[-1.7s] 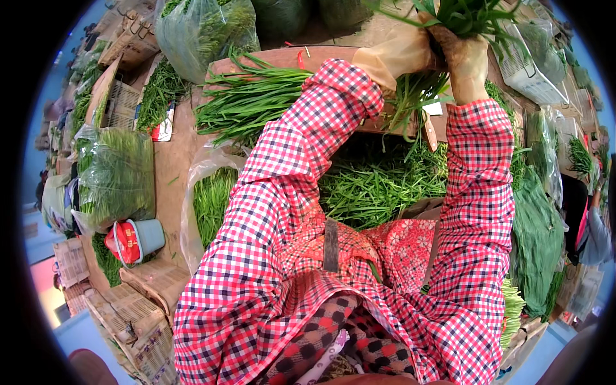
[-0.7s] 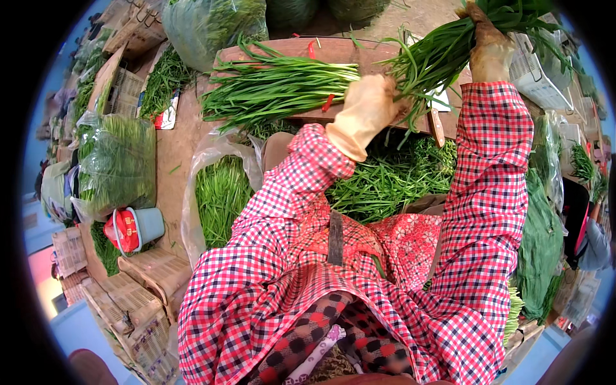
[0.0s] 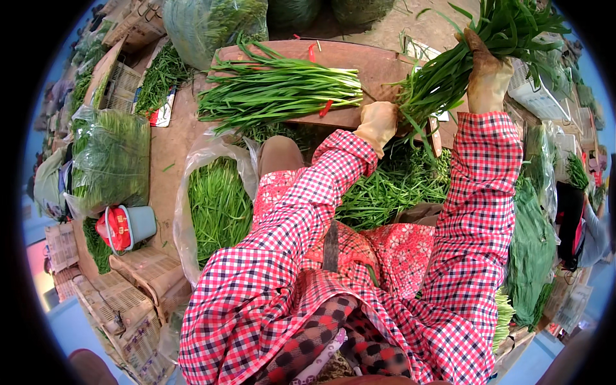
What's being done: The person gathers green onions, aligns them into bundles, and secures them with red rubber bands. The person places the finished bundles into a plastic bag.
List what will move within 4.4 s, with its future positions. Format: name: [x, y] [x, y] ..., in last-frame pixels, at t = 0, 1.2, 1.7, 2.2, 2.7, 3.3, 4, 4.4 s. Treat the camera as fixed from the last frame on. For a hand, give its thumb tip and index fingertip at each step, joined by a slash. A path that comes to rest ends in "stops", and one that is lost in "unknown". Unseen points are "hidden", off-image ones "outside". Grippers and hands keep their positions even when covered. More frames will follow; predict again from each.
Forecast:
bunch of green onions: [457, 65] [462, 48] [459, 61] [446, 66] [426, 40] [388, 13] [404, 22] [351, 11]
left hand: [392, 119]/[389, 117] [465, 74]/[457, 47] [453, 75]/[445, 32] [438, 95]/[443, 49] [437, 6]/[447, 1] outside outside outside
right hand: [471, 44]/[469, 25] [459, 39]/[456, 25] [463, 36]/[459, 26] [456, 43]/[460, 37] [475, 4]/outside [414, 174]/[419, 159] [403, 113]/[395, 108] [419, 187]/[416, 176]

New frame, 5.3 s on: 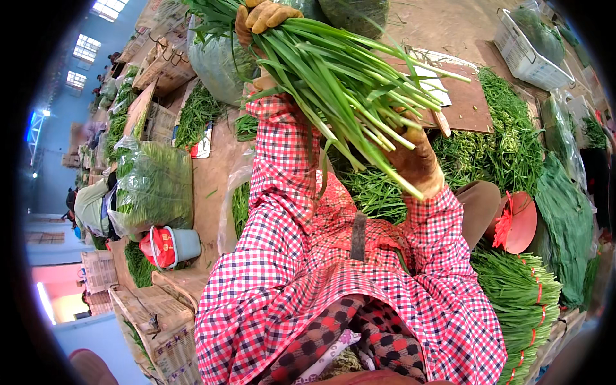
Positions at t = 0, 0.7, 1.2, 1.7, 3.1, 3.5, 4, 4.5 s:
bunch of green onions: [313, 63] [301, 82] [306, 81] [301, 80] [291, 96] [291, 97] [296, 101] [298, 102]
left hand: [234, 9]/[244, 7] [235, 30]/[246, 21] [240, 59]/[249, 25] [239, 70]/[242, 30] [229, 59]/[233, 54] [234, 61]/[239, 55] [233, 62]/[238, 54] [239, 62]/[244, 53]
right hand: [402, 137]/[387, 105] [371, 136]/[360, 123] [388, 156]/[377, 144] [420, 137]/[421, 113] [407, 179]/[410, 175] [368, 157]/[365, 157] [362, 129]/[370, 111] [378, 114]/[382, 104]

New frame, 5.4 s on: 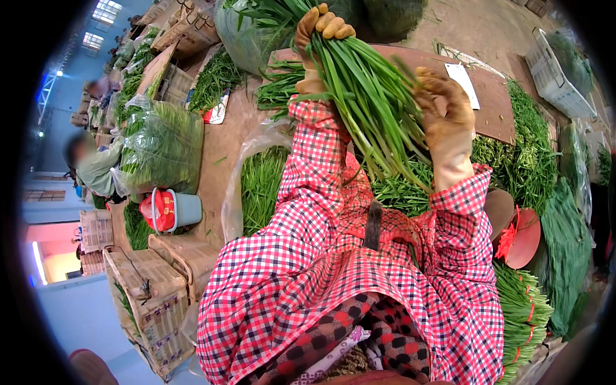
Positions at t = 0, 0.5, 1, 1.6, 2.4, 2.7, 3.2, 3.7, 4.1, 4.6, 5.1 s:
bunch of green onions: [356, 77] [364, 64] [382, 68] [374, 65] [360, 60] [364, 65] [358, 69] [358, 66] [352, 65] [354, 70] [351, 73]
left hand: [308, 12]/[315, 17] [311, 8]/[323, 4] [333, 4]/[340, 9] [343, 11]/[347, 16] [322, 28]/[327, 29] [326, 29]/[332, 29] [315, 30]/[322, 27] [321, 22]/[328, 23] [302, 29]/[308, 28] [303, 35]/[312, 32] [309, 35]/[309, 33]
right hand: [419, 94]/[421, 79] [500, 155]/[516, 137] [432, 166]/[432, 153] [435, 135]/[434, 117] [415, 109]/[431, 75] [419, 128]/[422, 109] [451, 146]/[460, 131] [425, 122]/[418, 113] [444, 170]/[442, 144] [401, 140]/[413, 134] [432, 128]/[438, 115]

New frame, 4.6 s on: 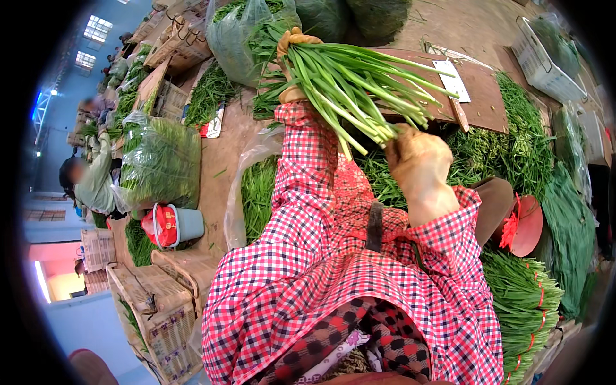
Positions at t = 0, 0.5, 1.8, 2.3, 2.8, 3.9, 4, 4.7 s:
bunch of green onions: [335, 75] [332, 78] [325, 93] [328, 98] [324, 101] [321, 100] [320, 101] [317, 110]
left hand: [281, 45]/[289, 41] [287, 44]/[287, 42] [277, 55]/[284, 45] [274, 51]/[281, 41] [270, 52]/[276, 43] [270, 53]/[275, 46] stops
right hand: [386, 140]/[398, 134] [416, 125]/[423, 110] [405, 138]/[409, 138] [392, 166]/[394, 144] [386, 161]/[386, 143] [410, 194]/[410, 171] [405, 190]/[408, 166] [438, 169]/[441, 151]

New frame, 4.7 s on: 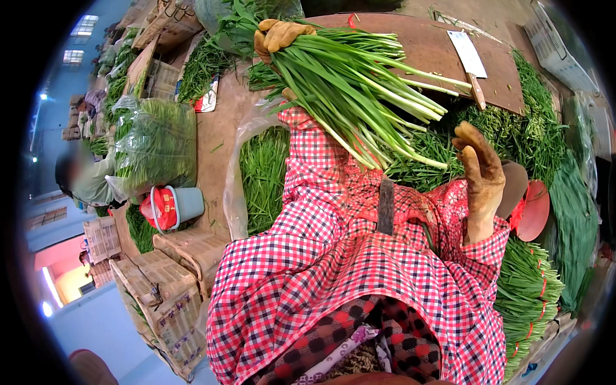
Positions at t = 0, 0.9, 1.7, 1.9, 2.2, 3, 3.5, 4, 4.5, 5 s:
bunch of green onions: [327, 75] [306, 96] [309, 106] [303, 109] [285, 144] [295, 218] [309, 140] [305, 125] [332, 81] [471, 97]
left hand: [272, 15]/[278, 7] [276, 61]/[281, 59] [257, 63]/[257, 68] [236, 74]/[228, 75] [192, 136]/[193, 146] [194, 196]/[187, 223] [245, 65]/[248, 52] [242, 61]/[249, 41] [285, 61]/[320, 23] [294, 27]/[309, 5]
right hand: [463, 149]/[466, 130] [413, 167]/[416, 154] [455, 153]/[459, 138] [397, 168]/[402, 128] [443, 184]/[445, 170] [455, 140]/[449, 144] [412, 161]/[365, 131] [340, 198]/[343, 153] [377, 183]/[380, 174] [567, 170]/[563, 138]

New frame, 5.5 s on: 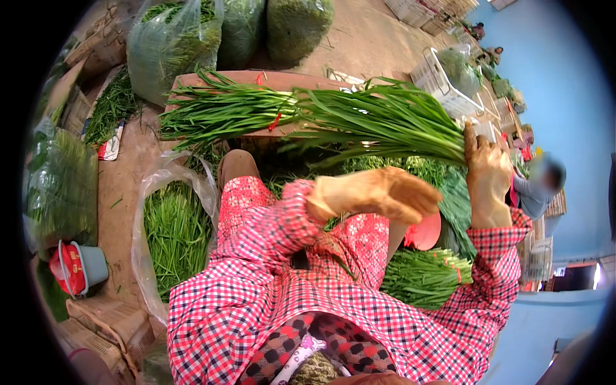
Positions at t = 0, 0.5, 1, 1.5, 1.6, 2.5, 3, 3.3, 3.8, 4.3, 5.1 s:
bunch of green onions: [390, 120] [357, 101] [339, 110] [317, 91] [306, 88] [237, 106] [242, 109] [236, 108] [246, 111] stops
left hand: [418, 222]/[438, 202] [369, 145]/[411, 129] [344, 110]/[363, 92] [326, 84]/[331, 74] [320, 85]/[323, 74] [219, 85]/[224, 79] [222, 122]/[217, 93] [212, 109]/[206, 100] [274, 134]/[253, 87] [275, 133]/[286, 93] [278, 123]/[275, 95]
right hand: [483, 150]/[470, 120] [400, 186]/[397, 181] [362, 184]/[352, 182] [392, 189]/[391, 175] [376, 173]/[396, 147] [310, 116]/[298, 99] [307, 128]/[297, 117] [301, 127]/[297, 123] [308, 126]/[304, 121] [349, 92]/[337, 97] [347, 124]/[340, 123]

